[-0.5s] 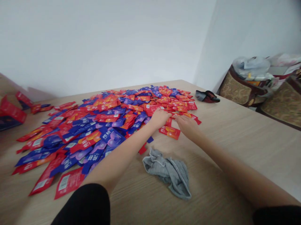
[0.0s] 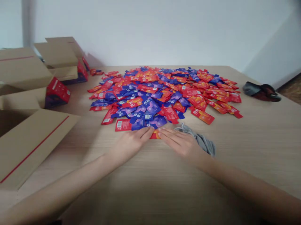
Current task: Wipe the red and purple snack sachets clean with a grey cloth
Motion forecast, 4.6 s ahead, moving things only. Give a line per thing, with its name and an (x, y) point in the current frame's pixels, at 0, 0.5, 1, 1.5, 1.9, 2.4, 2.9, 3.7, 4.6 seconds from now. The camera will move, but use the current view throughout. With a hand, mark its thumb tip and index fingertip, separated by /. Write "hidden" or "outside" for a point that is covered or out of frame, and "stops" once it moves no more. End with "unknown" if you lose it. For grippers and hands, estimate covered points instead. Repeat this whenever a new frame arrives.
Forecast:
grey cloth: (201, 140) (186, 136) (149, 140) (178, 139) (166, 143) (158, 151) (168, 150) (161, 144) (200, 157)
red snack sachet: (156, 134) (160, 153) (153, 157) (163, 153) (158, 154) (157, 161) (159, 155) (158, 158) (169, 155)
left hand: (140, 138)/(153, 131) (144, 183)/(150, 162) (148, 177)/(152, 158) (144, 174)/(153, 158) (146, 176)/(153, 158) (145, 172)/(154, 158) (144, 172)/(154, 158) (145, 173)/(154, 159) (158, 162)/(160, 150)
right hand: (171, 142)/(157, 136) (181, 147)/(177, 135) (154, 150)/(148, 147) (176, 141)/(176, 142) (163, 148)/(162, 145) (157, 159)/(154, 157) (167, 156)/(164, 153) (161, 153)/(155, 145) (189, 144)/(189, 147)

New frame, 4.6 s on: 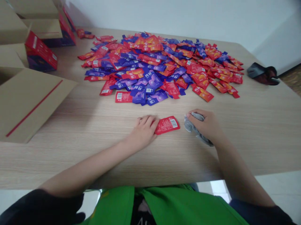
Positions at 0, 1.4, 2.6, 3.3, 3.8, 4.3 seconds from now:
grey cloth: (195, 126) (183, 120) (191, 124) stops
red snack sachet: (167, 125) (166, 127) (163, 109) (152, 45) hidden hidden
red snack sachet: (203, 93) (203, 93) (203, 93) (203, 93) (203, 93) (201, 87)
left hand: (156, 130)/(159, 121) (151, 145)/(153, 139) (156, 114)/(159, 106) (149, 51)/(147, 45) (196, 81)/(197, 80) (196, 82)/(197, 87)
right hand: (187, 115)/(186, 118) (182, 125)/(178, 122) (170, 107)/(168, 104) (156, 38)/(157, 33) (204, 89)/(203, 89) (210, 91)/(202, 89)

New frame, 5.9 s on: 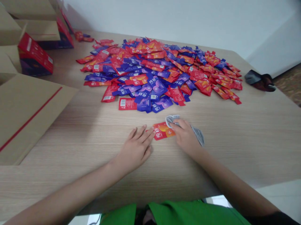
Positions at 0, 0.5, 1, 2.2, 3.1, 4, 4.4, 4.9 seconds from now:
grey cloth: (181, 125) (184, 131) (191, 135) (163, 127) (188, 127) (204, 124) (204, 124) (187, 122)
red snack sachet: (163, 131) (158, 132) (167, 129) (156, 132) (166, 128) (166, 127) (169, 130) (167, 129)
left hand: (151, 147)/(155, 134) (153, 151)/(156, 133) (153, 150)/(156, 134) (152, 148)/(156, 137) (149, 147)/(156, 137) (157, 131)/(160, 130) (159, 139)/(165, 133) (158, 149)/(160, 135)
right hand: (178, 128)/(168, 125) (162, 128)/(157, 127) (190, 129)/(190, 122) (164, 131)/(160, 122) (190, 130)/(186, 124) (184, 133)/(171, 128) (186, 134)/(175, 122) (184, 123)/(182, 112)

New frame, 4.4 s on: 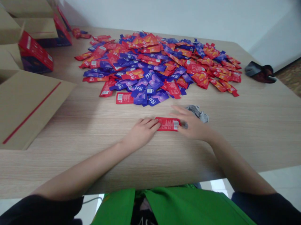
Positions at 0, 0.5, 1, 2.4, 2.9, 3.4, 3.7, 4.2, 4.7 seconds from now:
grey cloth: (197, 114) (180, 113) (180, 116) (186, 116) (184, 121) stops
red snack sachet: (167, 124) (163, 123) (164, 124) (165, 124) (164, 83) (155, 49) hidden hidden hidden
red snack sachet: (218, 85) (218, 85) (218, 85) (218, 85) (218, 85) (218, 85) (218, 85) (214, 81) (164, 96)
left hand: (154, 130)/(160, 125) (153, 139)/(155, 127) (150, 137)/(154, 128) (158, 126)/(156, 123) (151, 84)/(158, 79) (154, 53)/(153, 47) (164, 52)/(166, 48) (211, 78)/(213, 80) (152, 96)/(160, 95)
right hand: (180, 125)/(169, 114) (177, 114)/(175, 103) (180, 118)/(176, 113) (180, 123)/(180, 114) (167, 80)/(161, 81) (153, 48)/(153, 42) (208, 61)/(202, 60) (223, 86)/(216, 82) (177, 103)/(165, 97)

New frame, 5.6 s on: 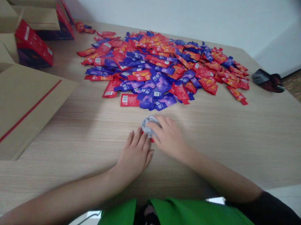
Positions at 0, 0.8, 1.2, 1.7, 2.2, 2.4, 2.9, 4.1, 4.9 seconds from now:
grey cloth: (150, 126) (162, 125) (167, 125) (181, 119) (175, 121) (163, 121) (178, 116) (185, 121) (188, 121)
red snack sachet: (151, 138) (155, 134) (156, 132) (164, 130) (162, 130) (157, 132) (164, 129) (169, 127) (172, 134)
left hand: (151, 150)/(150, 136) (151, 148)/(152, 134) (152, 147)/(152, 134) (151, 146)/(153, 133) (150, 146)/(153, 133) (152, 145)/(153, 134) (151, 145)/(154, 132) (164, 130)/(160, 118) (167, 147)/(165, 126)
right hand: (154, 131)/(148, 123) (160, 134)/(158, 125) (168, 131)/(164, 124) (181, 123)/(179, 118) (176, 126)/(175, 120) (164, 126)/(162, 120) (178, 121)/(176, 115) (191, 125)/(188, 119) (193, 125)/(190, 120)

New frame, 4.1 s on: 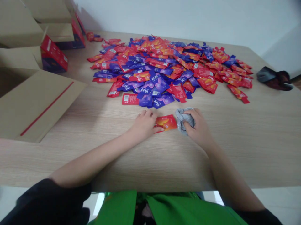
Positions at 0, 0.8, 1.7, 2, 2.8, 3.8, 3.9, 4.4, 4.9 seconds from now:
grey cloth: (185, 120) (188, 120) (177, 115) (174, 120) (176, 119) (189, 136) stops
red snack sachet: (166, 123) (167, 129) (164, 129) (163, 128) (164, 128) (162, 118) (163, 101) (165, 53) hidden
left hand: (161, 126)/(158, 115) (162, 141)/(161, 123) (150, 140)/(152, 126) (149, 139)/(153, 127) (149, 138)/(153, 127) (154, 117)/(158, 113) (154, 99)/(159, 96) (163, 51)/(166, 50) (192, 63)/(193, 66)
right hand: (185, 121)/(182, 115) (187, 122)/(184, 117) (174, 122)/(173, 117) (174, 127)/(171, 124) (177, 127)/(173, 123) (170, 114)/(166, 116) (171, 97)/(166, 99) (167, 52)/(167, 53) unknown

